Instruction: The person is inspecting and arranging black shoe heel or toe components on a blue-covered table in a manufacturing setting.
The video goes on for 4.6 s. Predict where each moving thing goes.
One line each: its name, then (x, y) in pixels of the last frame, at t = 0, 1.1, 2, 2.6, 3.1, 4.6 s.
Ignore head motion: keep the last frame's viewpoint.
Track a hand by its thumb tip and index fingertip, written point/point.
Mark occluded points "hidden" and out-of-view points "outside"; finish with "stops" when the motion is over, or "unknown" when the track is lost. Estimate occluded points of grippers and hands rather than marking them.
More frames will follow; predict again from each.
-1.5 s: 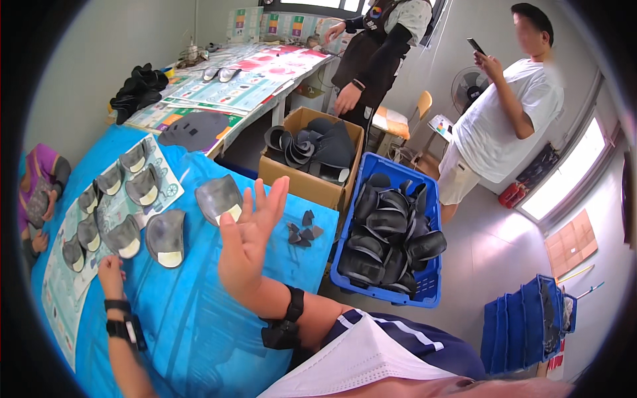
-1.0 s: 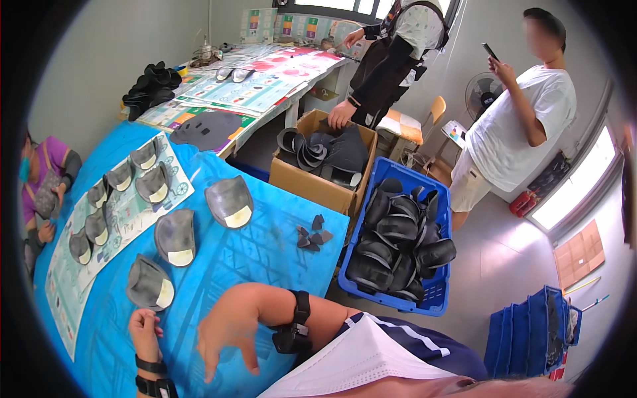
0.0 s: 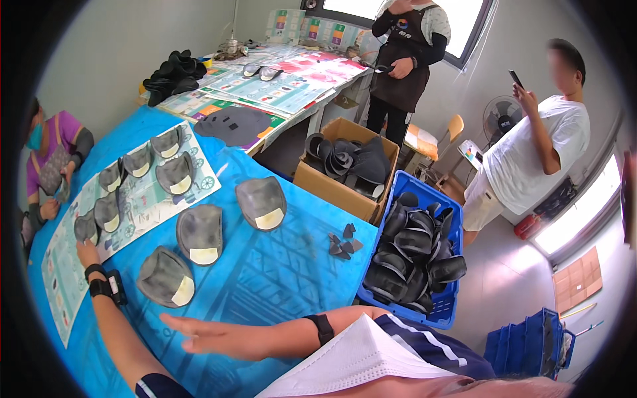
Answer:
black shoe toe cap with pale strip: (86, 227) (87, 230) (85, 241) (108, 305) (133, 330) (133, 330)
left hand: (89, 248)/(80, 244) (91, 240)/(86, 241) (84, 240)/(86, 244) (103, 323)/(108, 325) (123, 351)/(127, 353) (97, 221)/(100, 225)
right hand: (190, 349)/(171, 318) (215, 382)/(207, 376) (218, 381)/(214, 376) (226, 376)/(221, 371) stops

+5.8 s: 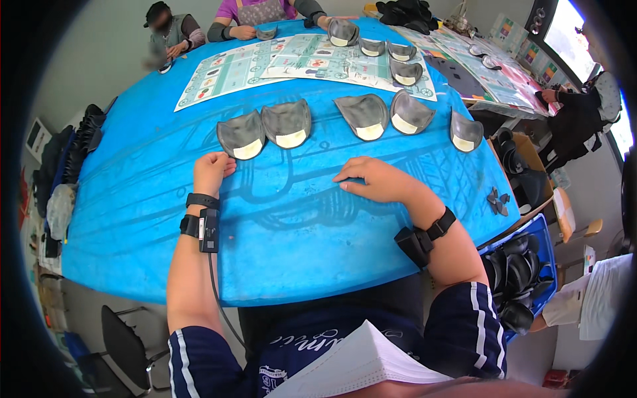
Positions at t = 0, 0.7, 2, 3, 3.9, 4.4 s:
black shoe toe cap with pale strip: (242, 135) (241, 135) (238, 135) (176, 139) stops
left hand: (224, 152)/(229, 155) (225, 151)/(229, 154) (223, 151)/(228, 154) (171, 147)/(176, 152) stops
right hand: (345, 187)/(337, 180) (348, 185)/(340, 178) (342, 168)/(323, 130) (356, 165)/(344, 129) (358, 166)/(347, 135) (359, 166)/(348, 137)

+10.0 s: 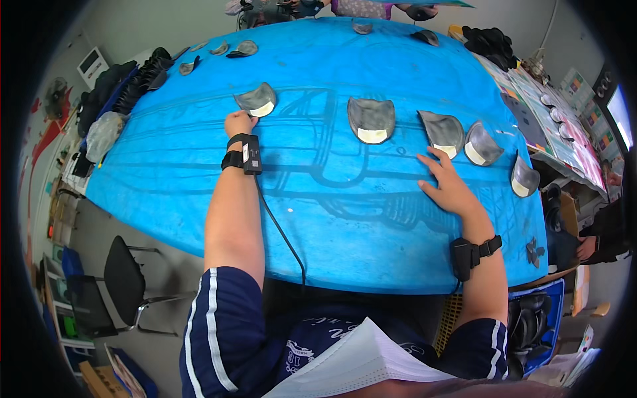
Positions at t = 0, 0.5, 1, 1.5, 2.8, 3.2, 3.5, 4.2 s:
black shoe toe cap with pale strip: (257, 100) (257, 100) (257, 100) (258, 100) (258, 99) (269, 93) (258, 91) (263, 82)
left hand: (243, 109)/(245, 110) (243, 109)/(246, 110) (243, 109)/(245, 109) (243, 109)/(245, 109) (245, 108)/(247, 110) (257, 106)/(255, 112) (254, 102)/(255, 107) (257, 91)/(258, 95)

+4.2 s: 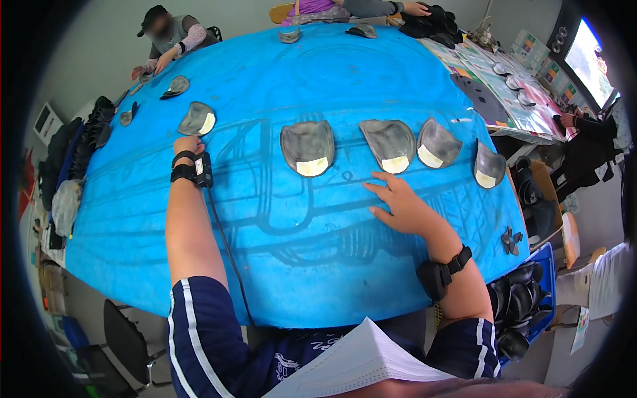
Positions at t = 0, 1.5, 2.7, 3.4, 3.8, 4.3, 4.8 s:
black shoe toe cap with pale strip: (198, 120) (204, 116) (223, 138) (191, 142) (191, 142) (192, 142) (201, 137)
left hand: (195, 131)/(197, 135) (197, 133)/(200, 138) (209, 152)/(212, 155) (185, 154)/(188, 154) (186, 154)/(188, 153) (186, 154)/(188, 153) (193, 149)/(196, 151)

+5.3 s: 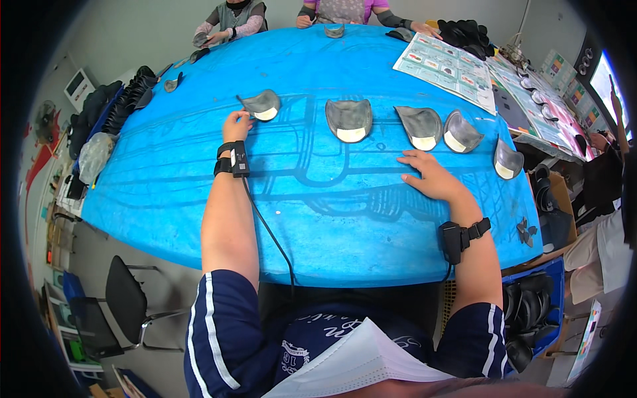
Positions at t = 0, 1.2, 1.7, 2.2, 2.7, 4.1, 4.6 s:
black shoe toe cap with pale strip: (348, 119) (348, 119) (348, 119) (348, 119) (348, 119) (404, 164) (408, 168)
black shoe toe cap with pale strip: (261, 104) (275, 108) (267, 92) (275, 111) stops
left hand: (245, 110)/(246, 112) (255, 111)/(257, 113) (242, 104)/(244, 103) (253, 113)/(254, 115) (236, 99)/(240, 95) (371, 129)/(385, 118) (391, 163)/(388, 124)
right hand: (404, 178)/(399, 160) (403, 178)/(397, 159) (403, 177)/(397, 159) (400, 179)/(395, 161) (400, 179)/(395, 160) (443, 133)/(418, 114) (456, 149)/(417, 120)

